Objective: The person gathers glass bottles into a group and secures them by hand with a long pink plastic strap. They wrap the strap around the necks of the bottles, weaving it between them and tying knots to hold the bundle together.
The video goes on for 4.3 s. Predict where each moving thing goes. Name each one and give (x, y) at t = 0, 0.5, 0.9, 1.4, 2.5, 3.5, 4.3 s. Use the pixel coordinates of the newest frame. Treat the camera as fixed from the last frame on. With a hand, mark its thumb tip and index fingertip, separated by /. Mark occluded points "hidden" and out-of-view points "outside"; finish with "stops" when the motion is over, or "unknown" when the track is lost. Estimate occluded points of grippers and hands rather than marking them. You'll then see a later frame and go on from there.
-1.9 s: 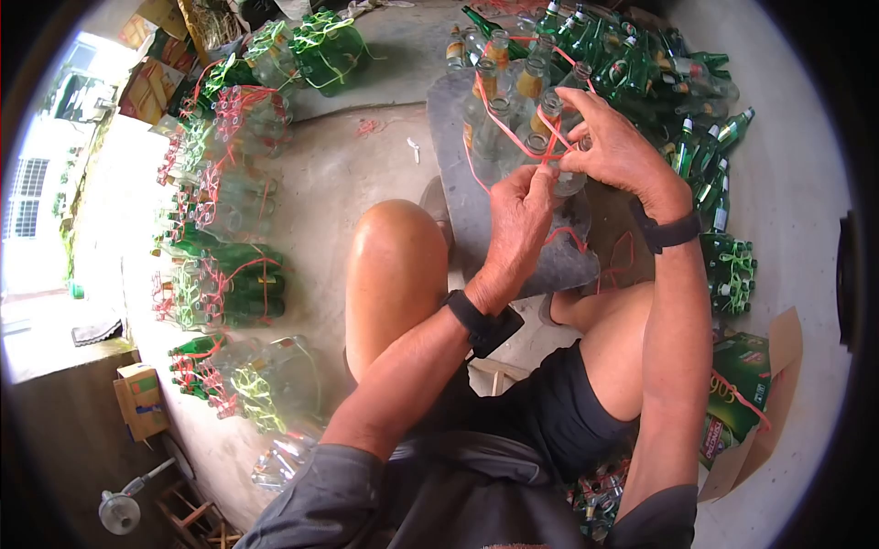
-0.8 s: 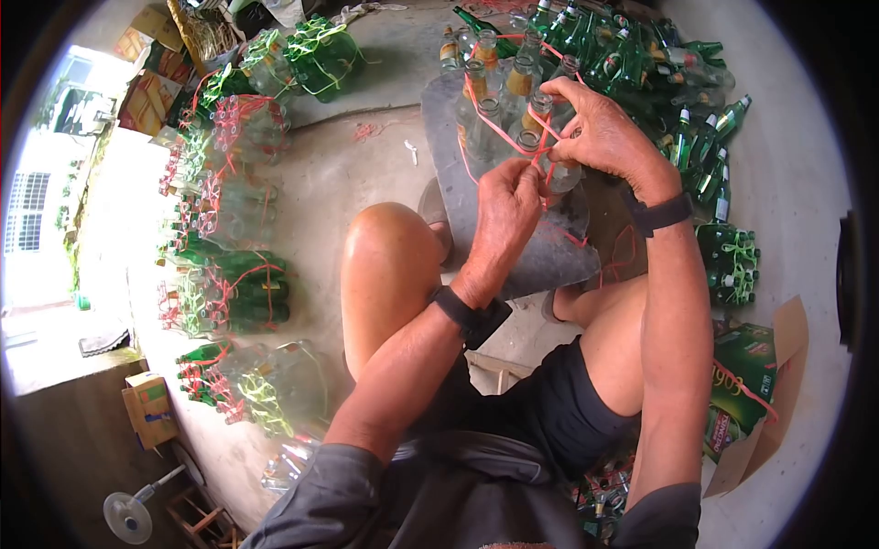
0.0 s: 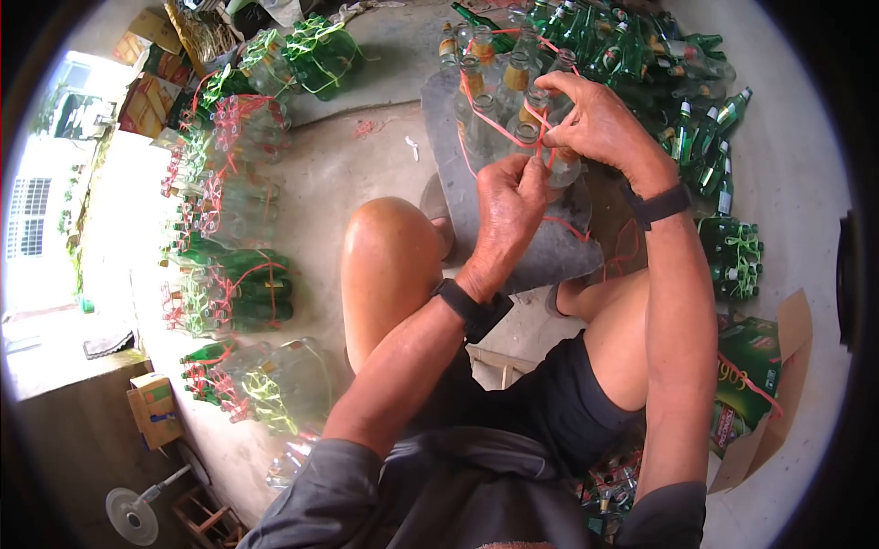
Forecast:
bundle of clear glass bottles: (514, 114) (526, 98) (543, 121) (531, 120) (519, 117) (512, 111) (494, 104)
long pink plastic strap: (536, 147) (547, 128) (544, 124) (532, 125) (529, 125) (504, 137) (504, 131)
left hand: (543, 161)/(547, 172) (537, 144)/(528, 155) (531, 111)/(521, 111) (517, 110)/(507, 105) (504, 127)/(501, 126) (498, 137)/(500, 145) (497, 132)/(494, 140)
right hand: (555, 133)/(540, 89) (550, 136)/(543, 87) (549, 138)/(542, 84) (547, 137)/(542, 83) (551, 133)/(541, 85) (541, 127)/(532, 90) (534, 119)/(506, 120)

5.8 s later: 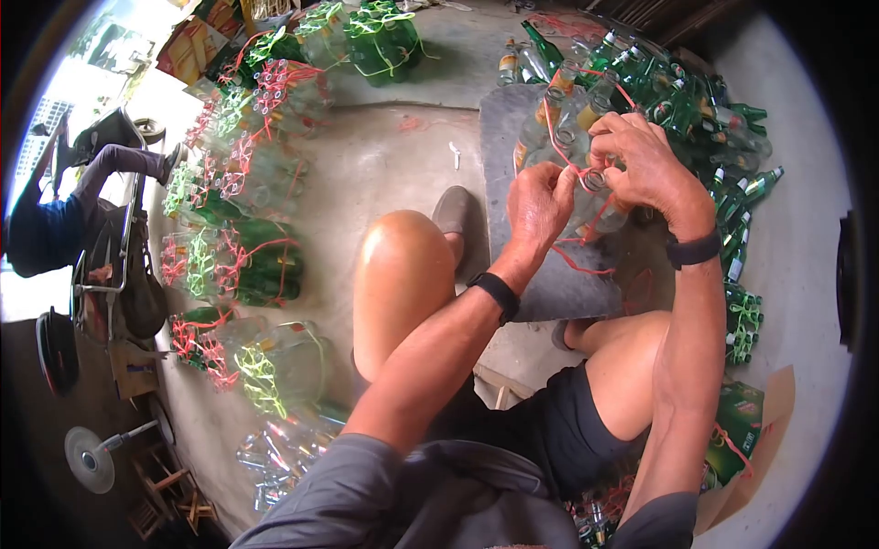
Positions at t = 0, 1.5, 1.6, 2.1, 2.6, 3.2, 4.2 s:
left hand: (571, 168)/(560, 182) (573, 165)/(567, 183) (573, 165)/(567, 183) (578, 164)/(573, 181) (577, 169)/(578, 178) (576, 170)/(579, 179) (566, 166)/(564, 164)
right hand: (614, 167)/(610, 165) (603, 152)/(593, 149) (603, 151)/(595, 147) (620, 153)/(625, 148) (636, 143)/(632, 138) (625, 131)/(625, 132) (622, 143)/(614, 136)

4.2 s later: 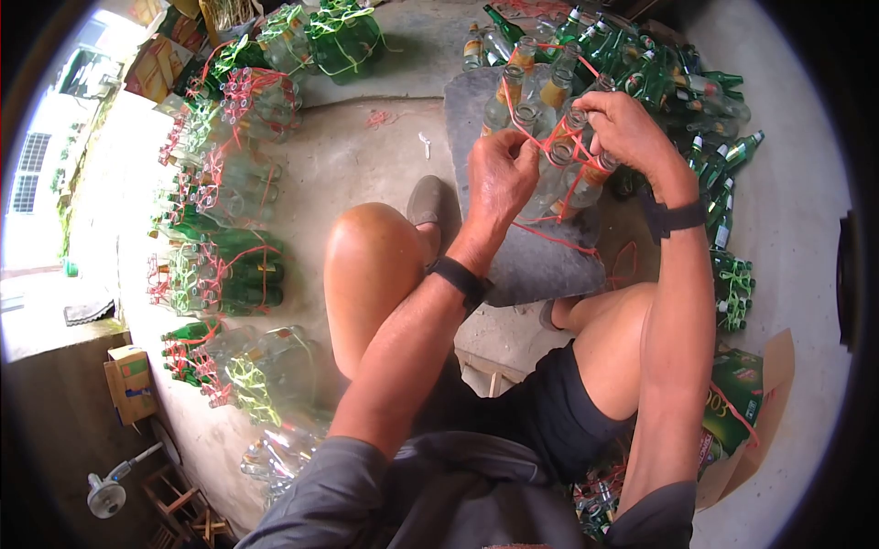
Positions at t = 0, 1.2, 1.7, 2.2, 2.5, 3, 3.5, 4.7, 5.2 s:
left hand: (531, 142)/(530, 141) (513, 130)/(510, 128) (521, 121)/(515, 123) (543, 102)/(538, 103) (542, 101)/(541, 100) (541, 108)/(534, 101) (530, 102)/(529, 98) (515, 106)/(504, 121) (510, 104)/(511, 131)
right hand: (588, 114)/(580, 108) (546, 142)/(575, 116) (547, 141)/(574, 115) (551, 142)/(570, 112) (550, 144)/(569, 111) (553, 145)/(571, 116) (552, 147)/(569, 117) (603, 165)/(618, 134) (607, 166)/(618, 155)

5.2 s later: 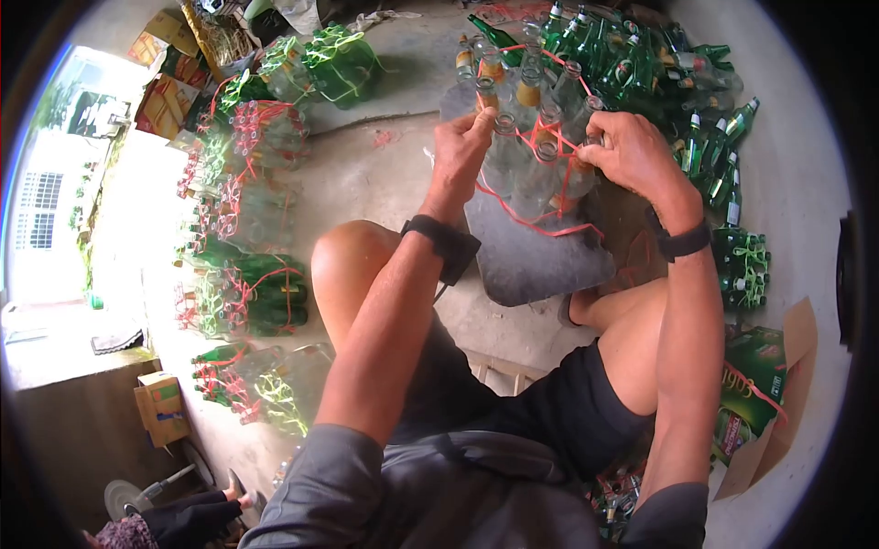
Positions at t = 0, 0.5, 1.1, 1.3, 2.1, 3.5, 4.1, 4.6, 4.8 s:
bundle of clear glass bottles: (533, 129) (529, 136) (525, 136) (524, 137) (522, 139) (508, 135) (506, 131) (511, 146) (512, 158)
long pink plastic strap: (533, 141) (538, 146) (549, 160) (549, 163) (546, 167) (523, 168) (524, 164) stops
left hand: (491, 109)/(498, 134) (499, 133)/(504, 163) (543, 164)/(550, 173) (542, 168)/(545, 165) (542, 175)/(544, 163) (521, 169)/(518, 184) (522, 170)/(521, 189) (526, 168)/(524, 181) (530, 168)/(530, 174)
right hand: (592, 154)/(601, 142) (596, 134)/(600, 121) (601, 111)/(596, 98) (594, 115)/(591, 99) (593, 112)/(592, 95) (544, 180)/(538, 171) (536, 168)/(552, 156) (547, 163)/(562, 146) (549, 163)/(561, 154)

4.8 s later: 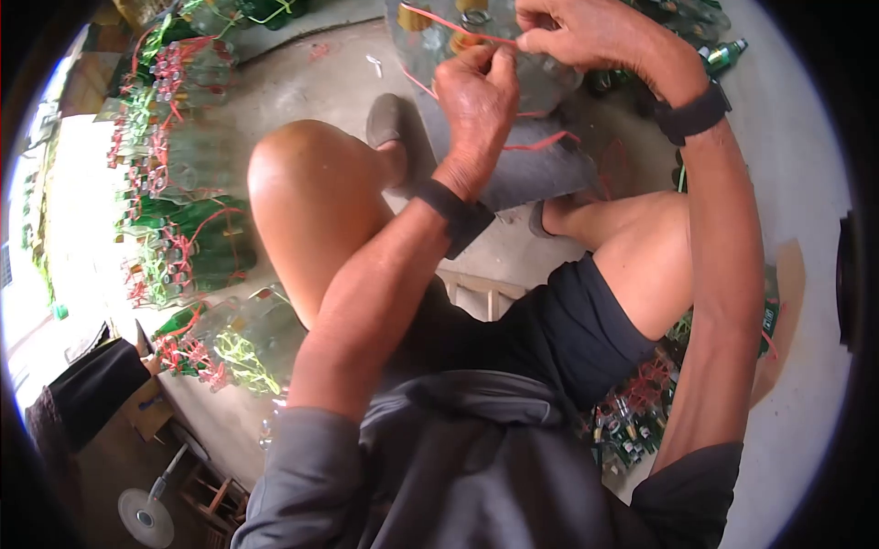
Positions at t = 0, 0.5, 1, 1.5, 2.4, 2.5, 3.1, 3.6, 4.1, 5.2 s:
bundle of clear glass bottles: (483, 37) (500, 44) (485, 21) (479, 16) (472, 13) (476, 12) (478, 12) stops
long pink plastic strap: (508, 43) (518, 46) (522, 46) (525, 45) (520, 40) (522, 40) stops
left hand: (506, 49)/(504, 58) (505, 52)/(508, 66) (510, 47)/(516, 51) (516, 47)/(526, 40) (525, 51)/(533, 46) (524, 49)/(531, 42) (524, 47)/(531, 41) (517, 51)/(527, 44) (518, 49)/(529, 44) (518, 42)/(531, 38)
right hand: (536, 40)/(548, 34) (550, 28)/(544, 49) (577, 28)/(556, 27) (559, 16)/(554, 16) (527, 11)/(520, 9) (526, 8)/(524, 7) (538, 19)/(553, 17) (561, 19)/(589, 9) outside outside

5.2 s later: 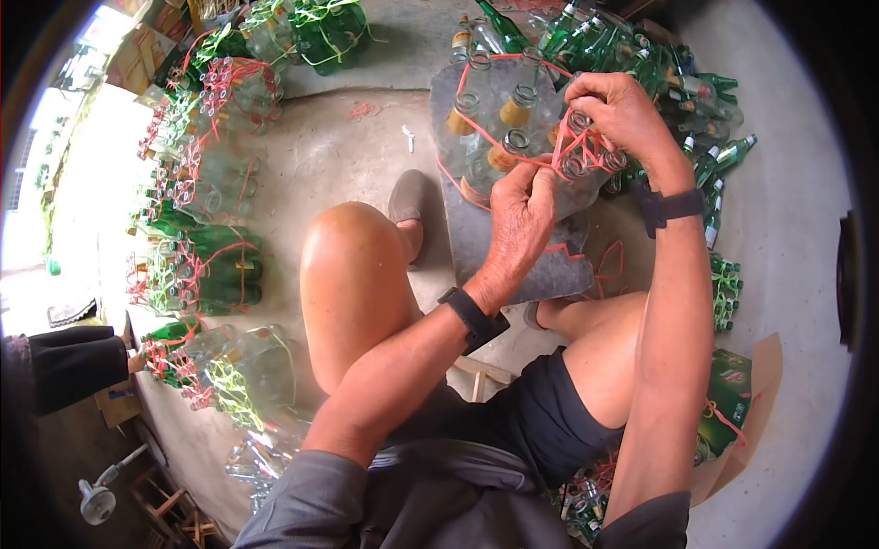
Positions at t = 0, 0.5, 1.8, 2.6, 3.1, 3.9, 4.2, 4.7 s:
bundle of clear glass bottles: (523, 128) (522, 128) (521, 133) (522, 132) (527, 134) (541, 135) stops
long pink plastic strap: (555, 165) (552, 165) (538, 161) (533, 157) (533, 153) (546, 149) (535, 146) (529, 146)
left hand: (547, 167)/(558, 161) (548, 165)/(556, 162) (527, 165)/(528, 164) (517, 164)/(508, 168) (511, 159)/(502, 163) (527, 121)/(514, 123) (524, 110)/(518, 107) (507, 114)/(497, 107)
right hand: (578, 99)/(573, 104) (578, 111)/(574, 115) (550, 164)/(578, 110) (553, 160)/(576, 112) (552, 157)/(578, 121) (557, 156)/(579, 125) stops

